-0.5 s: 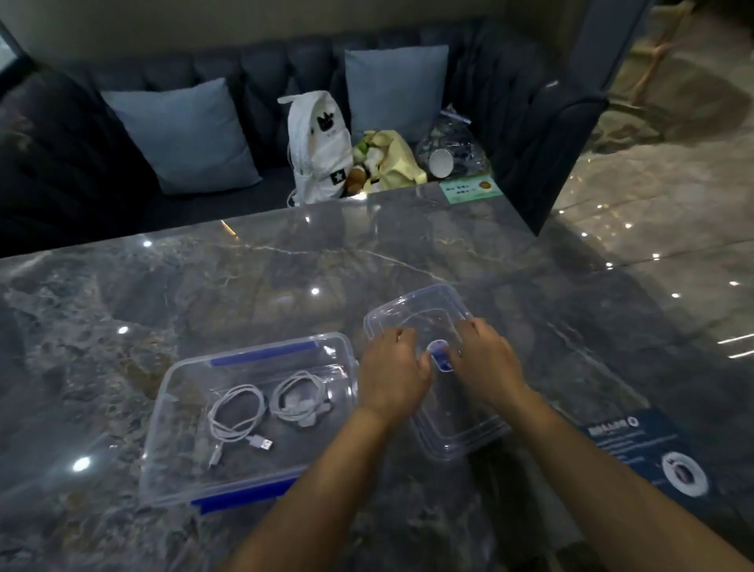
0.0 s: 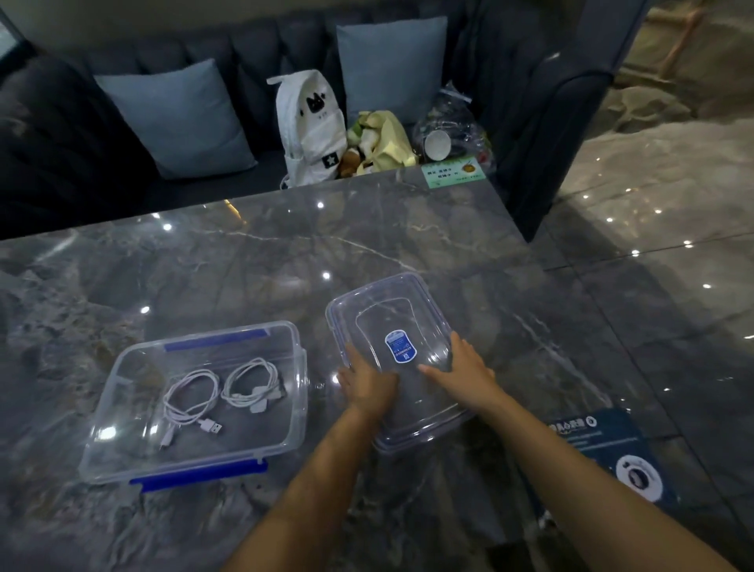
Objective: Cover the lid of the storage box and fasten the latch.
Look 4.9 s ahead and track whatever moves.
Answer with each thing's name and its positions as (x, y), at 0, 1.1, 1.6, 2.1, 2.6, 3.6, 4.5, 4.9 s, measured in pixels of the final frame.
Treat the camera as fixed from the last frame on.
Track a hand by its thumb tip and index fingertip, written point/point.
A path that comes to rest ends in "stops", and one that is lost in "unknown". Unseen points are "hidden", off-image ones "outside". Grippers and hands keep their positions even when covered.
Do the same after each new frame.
clear plastic lid with blue label: (399, 357) (264, 277) (209, 351) (191, 383) (198, 392) (204, 393) (219, 391) (218, 393)
left hand: (396, 374)/(351, 344) (266, 315)/(256, 308) (74, 375)/(109, 382) (97, 411)/(103, 394) (109, 425)/(119, 405) (113, 374)/(136, 383) (167, 336)/(169, 336) (166, 342)/(176, 322)
right hand: (416, 364)/(451, 329) (348, 272)/(375, 247) (286, 323)/(287, 306) (263, 347)/(259, 337) (267, 357)/(263, 345) (267, 343)/(263, 339) (253, 326)/(269, 334) (233, 336)/(238, 326)

